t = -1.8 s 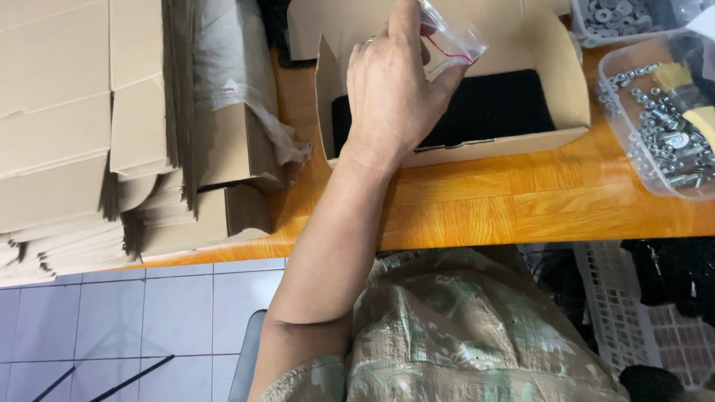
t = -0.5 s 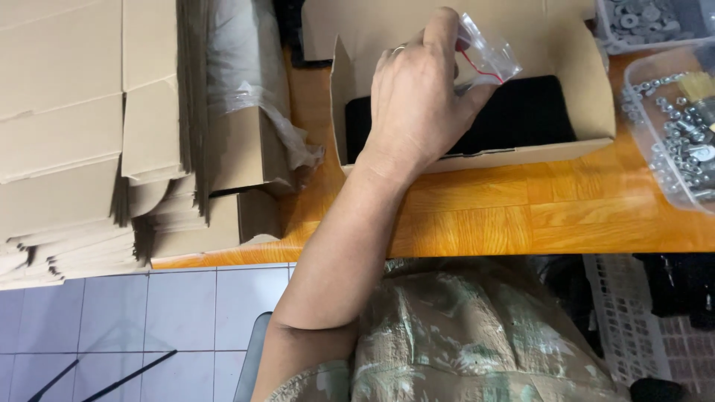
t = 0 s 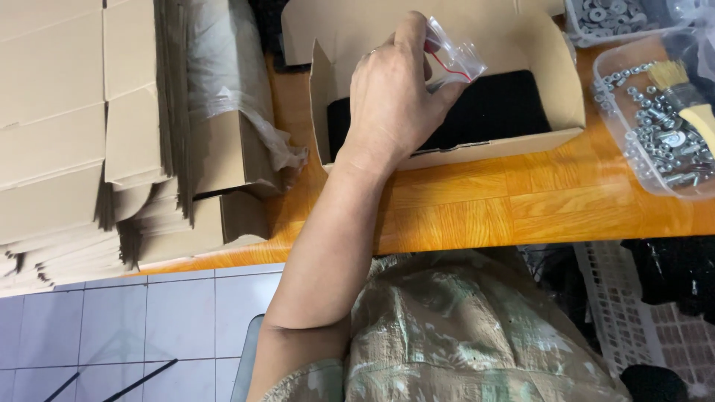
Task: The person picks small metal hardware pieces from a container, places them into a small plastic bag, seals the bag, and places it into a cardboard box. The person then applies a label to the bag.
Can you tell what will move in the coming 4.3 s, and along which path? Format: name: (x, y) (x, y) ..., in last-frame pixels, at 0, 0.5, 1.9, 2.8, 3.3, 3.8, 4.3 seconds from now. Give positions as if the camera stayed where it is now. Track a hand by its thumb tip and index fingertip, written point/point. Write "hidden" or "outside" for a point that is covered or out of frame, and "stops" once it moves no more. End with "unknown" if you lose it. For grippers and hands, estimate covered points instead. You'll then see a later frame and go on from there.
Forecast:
small clear zip bag with red stripe: (451, 56) (458, 58) (439, 61) (428, 46) (457, 44) (446, 48) (443, 43)
white NAWRI label sticker: hidden (628, 16) (437, 58) (444, 53) (448, 49) (432, 58) (431, 63)
left hand: (458, 83)/(426, 51) (462, 86)/(428, 44) (467, 69)/(423, 43) (450, 65)/(420, 26) (451, 55)/(442, 51) (455, 71)/(449, 55) (445, 39)/(445, 29)

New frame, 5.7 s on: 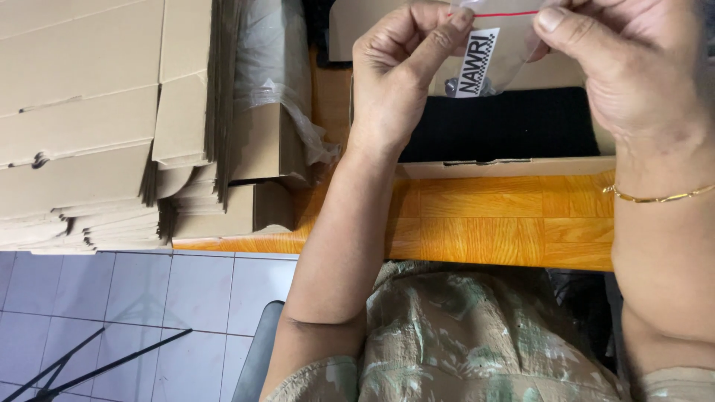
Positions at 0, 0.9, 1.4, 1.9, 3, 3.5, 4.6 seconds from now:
small clear zip bag with red stripe: (495, 47) (509, 63) (506, 71) (497, 60) (503, 75) (492, 71) (478, 113)
white NAWRI label sticker: (477, 63) (487, 85) (484, 90) (476, 80) (476, 96) (479, 71) (474, 109)
left hand: (465, 20)/(464, 29) (493, 40)/(490, 53) (497, 49)/(489, 63) (481, 34)/(476, 52) (494, 43)/(490, 57) (456, 89)/(440, 53) (432, 119)/(449, 101)
right hand: (537, 19)/(540, 20) (506, 49)/(516, 35) (501, 54)/(510, 57) (509, 50)/(515, 47) (496, 67)/(500, 48) (509, 67)/(526, 76) (502, 125)/(498, 106)

